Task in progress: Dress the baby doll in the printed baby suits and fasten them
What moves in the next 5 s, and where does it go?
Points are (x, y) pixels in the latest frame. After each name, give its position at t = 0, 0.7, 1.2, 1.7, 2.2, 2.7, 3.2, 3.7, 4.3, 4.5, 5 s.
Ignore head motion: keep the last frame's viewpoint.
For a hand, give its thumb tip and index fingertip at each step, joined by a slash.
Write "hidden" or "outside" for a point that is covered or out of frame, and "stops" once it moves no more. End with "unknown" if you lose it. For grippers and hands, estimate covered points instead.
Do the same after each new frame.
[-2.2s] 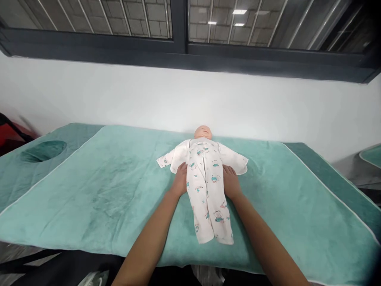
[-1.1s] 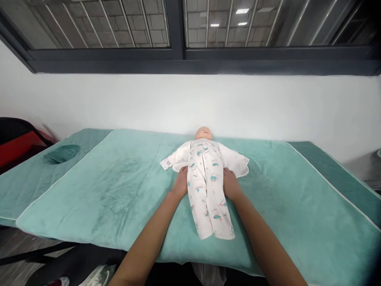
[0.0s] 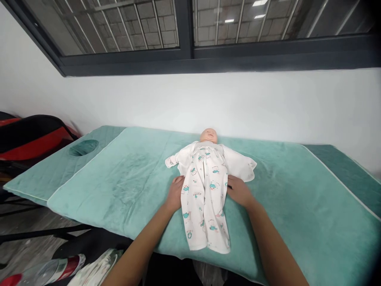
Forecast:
printed baby shirt: (207, 153) (207, 153) (206, 153) (204, 158) (209, 161) (208, 162) (207, 162) (207, 160) (206, 161) (206, 161) (206, 166)
left hand: (190, 187)/(194, 186) (183, 178)/(185, 179) (181, 171)/(181, 164) (176, 172)/(179, 166) (194, 163)/(197, 158) (191, 177)/(193, 173) (197, 151)/(199, 152) (191, 148)/(193, 146) (165, 164)/(167, 153) (173, 172)/(176, 164) (184, 190)/(186, 190)
right hand: (224, 185)/(219, 188) (231, 179)/(228, 182) (245, 169)/(248, 173) (229, 157)/(225, 161) (230, 158)/(228, 161) (228, 159)/(227, 162) (226, 158)/(224, 162) (230, 153)/(231, 161) (237, 162)/(237, 164) (225, 175)/(224, 176) (224, 195)/(226, 204)

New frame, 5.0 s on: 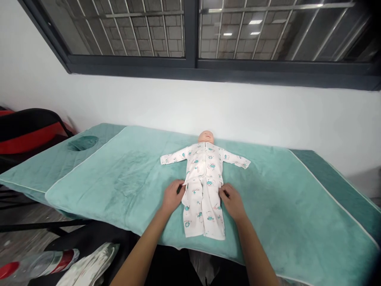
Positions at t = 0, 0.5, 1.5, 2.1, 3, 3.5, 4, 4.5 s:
left hand: (183, 185)/(185, 185) (190, 238)/(200, 229) (201, 144)/(203, 144) (205, 140)/(206, 141) (207, 142)/(205, 143) (206, 141)/(206, 144) (204, 144)/(202, 141) (203, 142)/(204, 141)
right hand: (219, 189)/(222, 196) (217, 240)/(218, 243) (207, 147)/(209, 146) (209, 140)/(208, 142) (208, 144)/(208, 144) (206, 146)/(204, 146) (206, 146)/(208, 144) (209, 144)/(209, 142)

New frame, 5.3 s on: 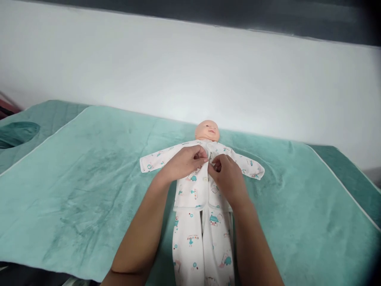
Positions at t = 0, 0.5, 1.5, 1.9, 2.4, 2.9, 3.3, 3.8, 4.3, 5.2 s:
left hand: (207, 159)/(205, 161) (211, 158)/(210, 159) (213, 155)/(212, 156) (214, 160)/(214, 157) (208, 162)/(213, 155) (210, 158)/(211, 155) (206, 186)/(202, 186) (207, 177)/(205, 181) (205, 179)/(206, 184) (212, 177)/(210, 173)
right hand: (210, 165)/(214, 166) (218, 160)/(217, 162) (214, 161)/(215, 158) (211, 164)/(212, 158) (211, 163)/(212, 159) (214, 159)/(214, 157) (211, 185)/(221, 188) (221, 179)/(219, 183) (217, 176)/(218, 174) (217, 182)/(217, 173)

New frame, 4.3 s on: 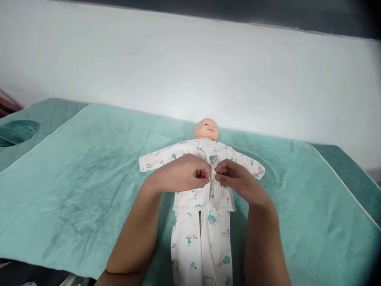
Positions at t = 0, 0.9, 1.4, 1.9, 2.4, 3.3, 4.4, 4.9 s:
left hand: (203, 180)/(205, 185) (211, 177)/(209, 174) (213, 176)/(209, 172) (211, 174)/(208, 171) (207, 174)/(207, 171) (206, 171)/(209, 167) (210, 174)/(208, 174) (208, 159)/(204, 166)
right hand: (216, 176)/(217, 175) (216, 182)/(217, 173) (215, 182)/(215, 172) (209, 180)/(213, 169) (208, 180)/(216, 163) (209, 175)/(212, 176) (209, 176)/(213, 177) (228, 155)/(230, 156)

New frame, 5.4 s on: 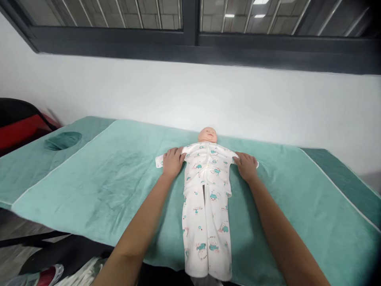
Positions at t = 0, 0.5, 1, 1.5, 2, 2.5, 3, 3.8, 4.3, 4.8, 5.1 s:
printed baby pants: (207, 230) (207, 230) (207, 230) (207, 230) (207, 230) (206, 226) (203, 215) stops
crumpled cream baby garment: (85, 274) (85, 274) (85, 274) (85, 274) (85, 274) (85, 274) (85, 274) (85, 274) (85, 274) (106, 215) (117, 182)
left hand: (184, 154)/(183, 149) (164, 164)/(166, 157) (193, 194)/(195, 187) (199, 191)/(201, 188) (195, 264)/(197, 245) outside/(204, 282) (186, 172)/(185, 168) (188, 164)/(188, 161) outside unknown
right hand: (235, 159)/(235, 155) (261, 164)/(261, 162) (218, 198)/(220, 193) (226, 193)/(226, 195) (219, 247)/(227, 244) (220, 269)/(228, 279) (227, 169)/(224, 175) (230, 169)/(229, 170) (229, 173)/(227, 175) (234, 183)/(231, 183) (216, 204)/(222, 180)

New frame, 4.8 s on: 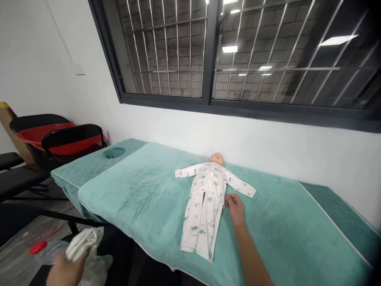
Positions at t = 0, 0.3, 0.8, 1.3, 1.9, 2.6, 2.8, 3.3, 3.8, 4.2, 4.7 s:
crumpled cream baby garment: (132, 204) (140, 187) (254, 185) (248, 207) (260, 214) stops
right hand: (227, 194)/(227, 197) (210, 201)/(216, 187) (253, 201)/(255, 185) (258, 217)/(250, 199) (212, 164)/(213, 165) (214, 161)/(214, 165) (216, 160)/(215, 164) (211, 163)/(213, 165) (216, 162)/(215, 164) stops

